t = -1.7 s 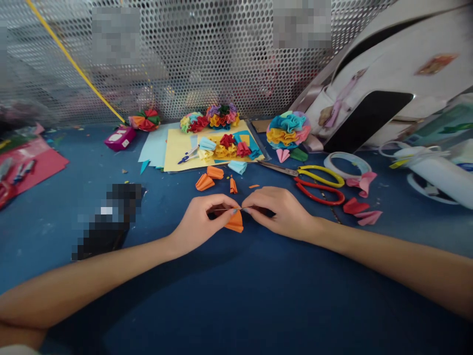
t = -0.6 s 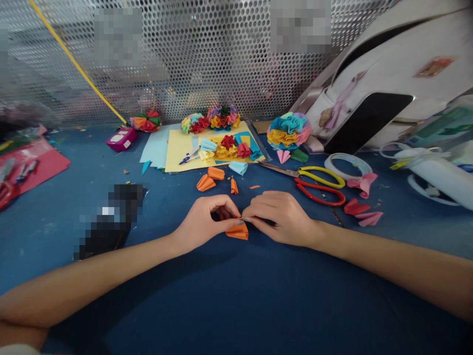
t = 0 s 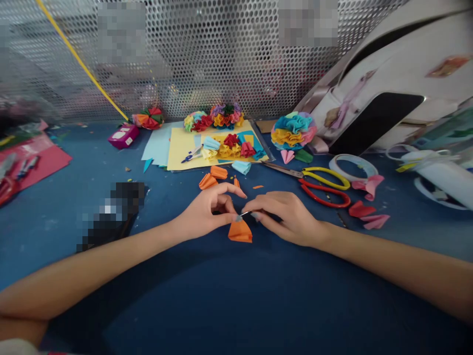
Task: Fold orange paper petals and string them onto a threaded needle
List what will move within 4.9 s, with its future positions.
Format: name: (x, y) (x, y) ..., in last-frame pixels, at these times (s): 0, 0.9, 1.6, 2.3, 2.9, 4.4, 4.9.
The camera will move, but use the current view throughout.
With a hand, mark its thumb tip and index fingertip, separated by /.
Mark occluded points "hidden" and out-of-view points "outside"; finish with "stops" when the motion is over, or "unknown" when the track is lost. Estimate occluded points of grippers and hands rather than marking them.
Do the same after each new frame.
long thin metal needle: (245, 213) (244, 215) (242, 220) (244, 215) (244, 217) stops
left hand: (244, 220)/(244, 200) (246, 223)/(244, 200) (243, 225)/(254, 202) (239, 217)/(245, 184) (243, 223)/(245, 204) (244, 227)/(240, 215) (244, 224)/(240, 211)
right hand: (254, 212)/(245, 213) (251, 211)/(245, 216) (244, 221)/(241, 223) (248, 212)/(247, 219) (245, 216)/(247, 221) (245, 219)/(250, 225) (244, 215)/(249, 223)

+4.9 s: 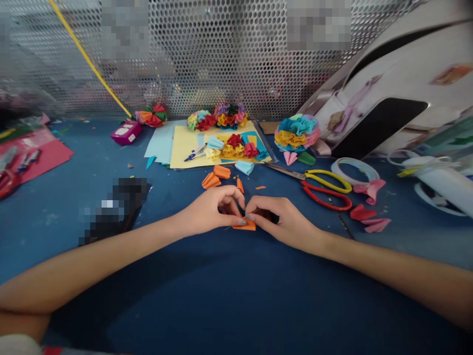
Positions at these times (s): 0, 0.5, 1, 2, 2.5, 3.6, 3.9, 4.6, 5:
folded orange paper petal: (245, 225) (248, 221) (248, 222) (250, 223) (249, 222) (243, 212) (243, 221) (256, 225) (256, 227)
folded orange paper petal: (211, 180) (211, 180) (211, 180) (211, 180) (211, 180) (211, 180) (211, 180) (211, 179) (218, 189)
long thin metal needle: (245, 219) (246, 216) (247, 216) (249, 217) hidden (266, 225) (272, 237) stops
left hand: (247, 224)/(243, 211) (243, 220)/(249, 208) (238, 221)/(248, 202) (242, 220)/(247, 200) (236, 219)/(248, 210) (235, 215)/(240, 212) (237, 223)/(245, 223) (207, 184)/(209, 176) (206, 182)/(213, 182)
right hand: (248, 215)/(252, 223) (255, 213)/(252, 220) (251, 212)/(253, 218) (260, 214)/(258, 221) (251, 215)/(258, 220) (261, 194)/(261, 205) (252, 224)/(250, 222) (263, 223)/(260, 226) (263, 223)/(260, 227)

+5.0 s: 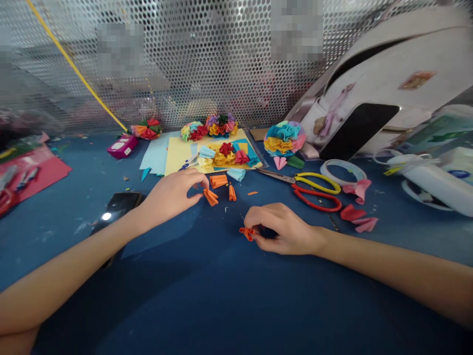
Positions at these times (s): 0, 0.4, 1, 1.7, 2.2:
folded orange paper petal: (248, 234) (246, 233) (247, 234) (243, 216) (243, 220)
folded orange paper petal: (211, 197) (201, 206) (217, 206) (225, 205) (218, 208)
left hand: (198, 191)/(205, 191) (198, 202)/(203, 193) (208, 205)/(213, 203) (222, 214)/(219, 208) (206, 206)/(210, 200)
right hand: (254, 229)/(251, 233) (255, 230)/(250, 233) (255, 230)/(252, 233) (248, 218)/(244, 216) (249, 222)/(244, 218)

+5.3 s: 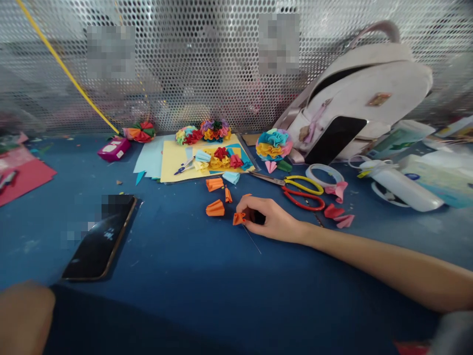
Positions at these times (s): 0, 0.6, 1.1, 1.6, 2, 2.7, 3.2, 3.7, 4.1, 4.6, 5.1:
folded orange paper petal: (239, 218) (239, 218) (242, 216) (245, 218) (247, 222) (222, 210) (223, 210) (225, 209) stops
right hand: (244, 221)/(238, 219) (246, 221)/(240, 218) (247, 220)/(241, 216) (249, 226)/(239, 212) (250, 217)/(249, 216) (234, 209)/(226, 207) (227, 212)/(231, 211) (225, 213)/(232, 212) (226, 211)/(230, 211) (229, 210)/(234, 213) (230, 210)/(235, 212)

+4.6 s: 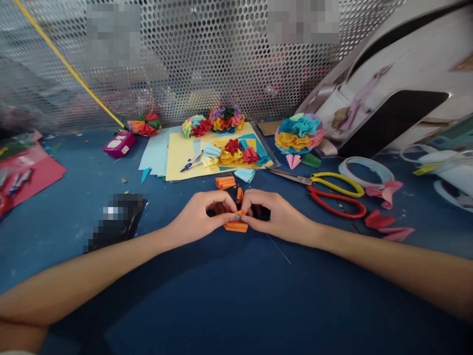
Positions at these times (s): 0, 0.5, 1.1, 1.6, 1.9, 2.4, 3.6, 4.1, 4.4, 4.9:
folded orange paper petal: (239, 214) (238, 212) (239, 216) (235, 220) (236, 216) (237, 220) (234, 222) (235, 224) (237, 220) (235, 220)
left hand: (238, 216)/(235, 217) (233, 211)/(243, 210) (241, 220)/(236, 216) (232, 212)/(239, 216) (235, 214)/(242, 210) (239, 217)/(245, 214) (239, 230)/(238, 223) (233, 222)/(237, 224) (241, 223)/(234, 219) (234, 214)/(238, 211)

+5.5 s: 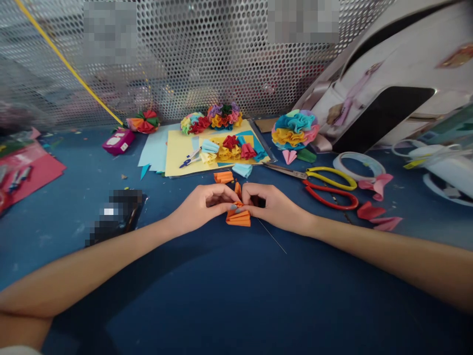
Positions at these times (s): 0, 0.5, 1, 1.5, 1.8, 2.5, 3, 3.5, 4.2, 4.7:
folded orange paper petal: (236, 209) (236, 210) (235, 212) (236, 213) (236, 213) (236, 212) (238, 214) (240, 215) (242, 220) (243, 220)
left hand: (236, 205)/(238, 205) (237, 205)/(238, 206) (229, 208)/(238, 208) (236, 209)/(237, 208) (237, 210)/(237, 208) (235, 210)/(239, 204) (232, 211)/(243, 204) (234, 213)/(248, 208) (237, 216)/(254, 210) (237, 224)/(254, 207)
right hand: (238, 206)/(254, 209) (238, 207)/(252, 210) (236, 209)/(249, 210) (238, 210)/(251, 213) (238, 211)/(252, 213) (241, 212)/(249, 212) (243, 214)/(245, 215) (239, 219)/(242, 216) (239, 222)/(243, 219) (240, 222)/(247, 219)

